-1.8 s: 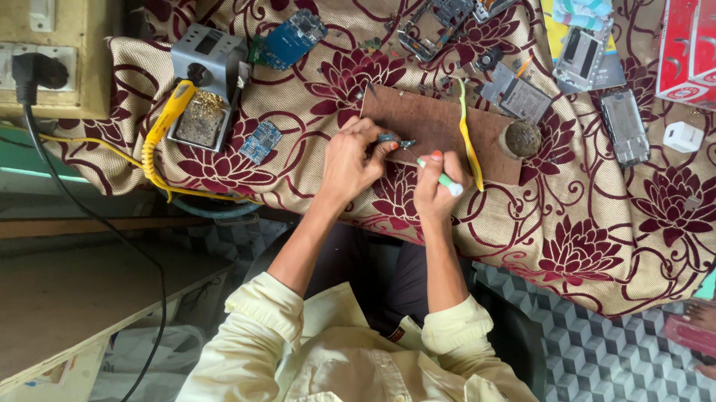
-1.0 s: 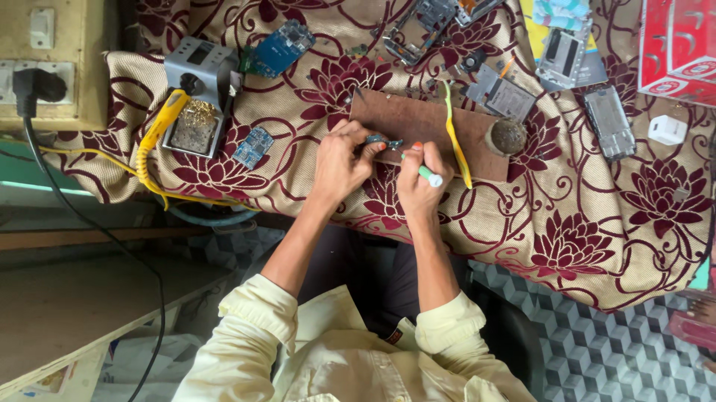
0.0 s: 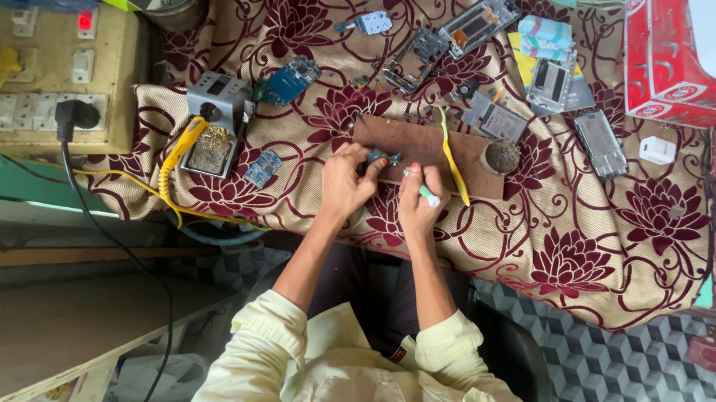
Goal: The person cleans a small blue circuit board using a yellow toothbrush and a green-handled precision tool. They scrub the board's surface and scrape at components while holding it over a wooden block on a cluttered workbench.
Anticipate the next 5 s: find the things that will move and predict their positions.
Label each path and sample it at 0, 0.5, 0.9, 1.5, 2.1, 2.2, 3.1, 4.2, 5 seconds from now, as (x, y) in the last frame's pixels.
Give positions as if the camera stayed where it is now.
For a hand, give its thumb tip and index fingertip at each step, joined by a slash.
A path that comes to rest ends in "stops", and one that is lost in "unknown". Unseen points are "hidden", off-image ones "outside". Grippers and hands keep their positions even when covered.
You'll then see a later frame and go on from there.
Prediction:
green-handled precision screwdriver: (422, 189) (421, 187) (421, 175) (423, 176) (409, 184) (412, 184) (420, 184) (426, 179) (441, 180)
right hand: (415, 167)/(411, 182) (412, 166)/(407, 180) (407, 162)/(414, 153) (405, 163)/(409, 154) (398, 165)/(406, 168) (399, 165)/(408, 168) (408, 163)/(415, 165) (410, 162)/(415, 159) (423, 167)/(422, 168)

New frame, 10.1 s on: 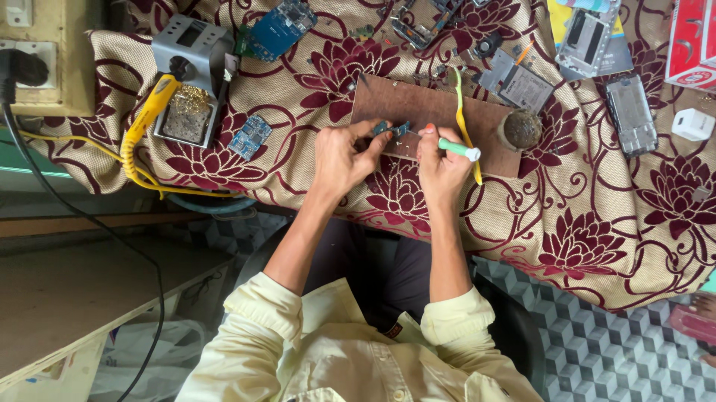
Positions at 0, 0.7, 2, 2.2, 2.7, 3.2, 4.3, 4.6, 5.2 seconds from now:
green-handled precision screwdriver: (450, 145) (434, 156) (432, 160) (444, 171) (449, 154) (451, 148) (443, 145) stops
left hand: (385, 136)/(384, 123) (386, 136)/(383, 123) (377, 135)/(379, 128) (378, 134)/(381, 126) (383, 131)/(373, 105) (389, 139)/(378, 120) (389, 140)/(386, 128) (389, 140)/(383, 129) (388, 138)/(383, 134)
right hand: (427, 132)/(422, 136) (414, 137)/(416, 133) (426, 132)/(427, 127) (433, 144)/(425, 131) (427, 142)/(429, 134) (439, 137)/(430, 134) (428, 134)/(421, 140) stops

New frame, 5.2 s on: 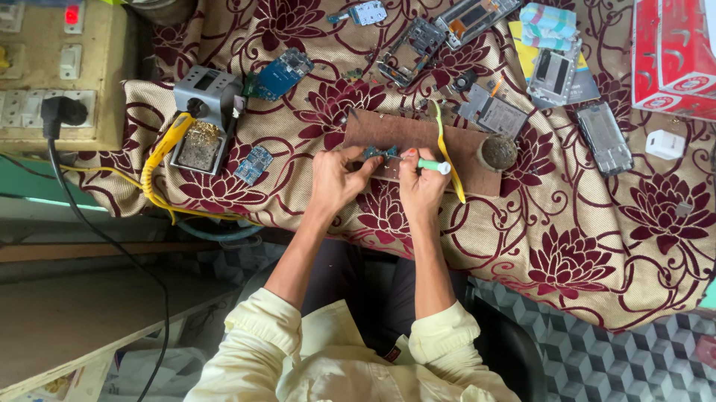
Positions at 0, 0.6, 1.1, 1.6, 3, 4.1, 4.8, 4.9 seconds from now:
small blue circuit board: (380, 153) (372, 136) (369, 151) stops
green-handled precision screwdriver: (426, 164) (425, 162) (412, 189) (397, 188) (406, 199) (419, 141) (403, 145) (411, 144)
left hand: (374, 160)/(370, 157) (369, 144)/(362, 141) (367, 151)/(361, 143) (371, 160)/(360, 150) (368, 163)/(365, 153) (364, 157)/(359, 156) stops
right hand: (410, 154)/(404, 159) (411, 151)/(406, 153) (405, 181)/(405, 163) (395, 196)/(398, 176) (405, 204)/(408, 192) (410, 148)/(438, 117) (403, 147)/(421, 125) (405, 144)/(423, 122)

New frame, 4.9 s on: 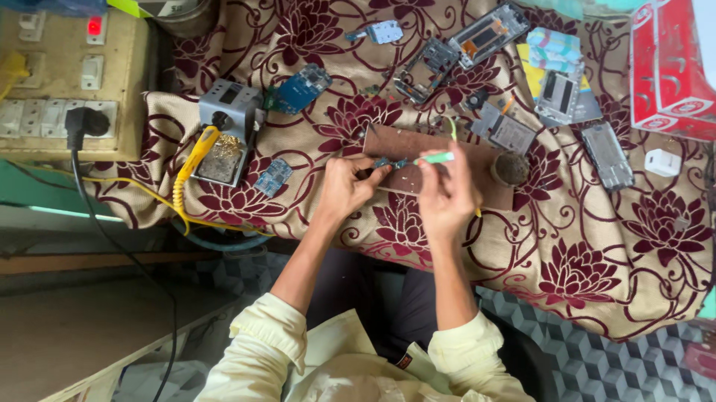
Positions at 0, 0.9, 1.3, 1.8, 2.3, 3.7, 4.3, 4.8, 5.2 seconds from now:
small blue circuit board: (390, 164) (388, 166) (388, 161) (389, 164) (388, 161) (388, 162) (387, 161) (359, 140) (354, 149)
green-handled precision screwdriver: (435, 159) (426, 164) (438, 156) (421, 156) (430, 158) (424, 161) (440, 162) (455, 253) (384, 259)
left hand: (384, 169)/(377, 171) (384, 168)/(380, 165) (381, 168)/(379, 165) (382, 170)/(382, 165) (380, 169)/(382, 162) (380, 169)/(378, 166) (380, 167)/(376, 168) (355, 146)/(356, 152) (349, 151)/(351, 159)
right hand: (428, 159)/(448, 138) (420, 162)/(439, 144) (427, 159)/(447, 141) (420, 158)/(437, 141) (423, 160)/(439, 146) (414, 160)/(429, 149) (429, 166)/(451, 146) (458, 243)/(449, 248) (394, 237)/(376, 235)

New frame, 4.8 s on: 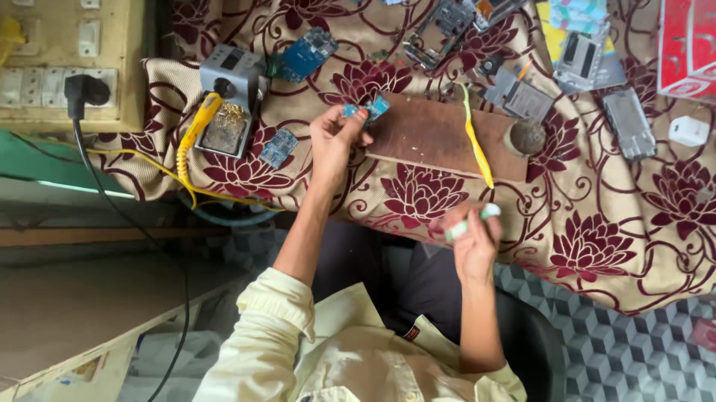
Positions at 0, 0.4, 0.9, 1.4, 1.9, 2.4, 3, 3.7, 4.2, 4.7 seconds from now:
small blue circuit board: (366, 109) (361, 119) (372, 144) (345, 122) (345, 120) (370, 131) (382, 142) stops
green-handled precision screwdriver: (465, 226) (392, 234) (432, 274) (411, 255) (436, 224) (416, 207) (418, 188) (401, 180) (422, 175) (403, 167)
left hand: (361, 116)/(363, 123) (356, 121)/(357, 130) (370, 134)/(363, 150) (328, 114)/(342, 127) (328, 112)/(341, 126) (360, 122)/(364, 139) (381, 136)/(377, 150) stops
right hand: (469, 215)/(459, 221) (402, 212)/(384, 210) (424, 243)/(414, 258) (414, 209)/(388, 217) (441, 200)/(416, 197) (422, 181)/(403, 173) (413, 190)/(415, 178) (401, 181)/(402, 165) (423, 178)/(423, 159) (398, 158)/(398, 146)

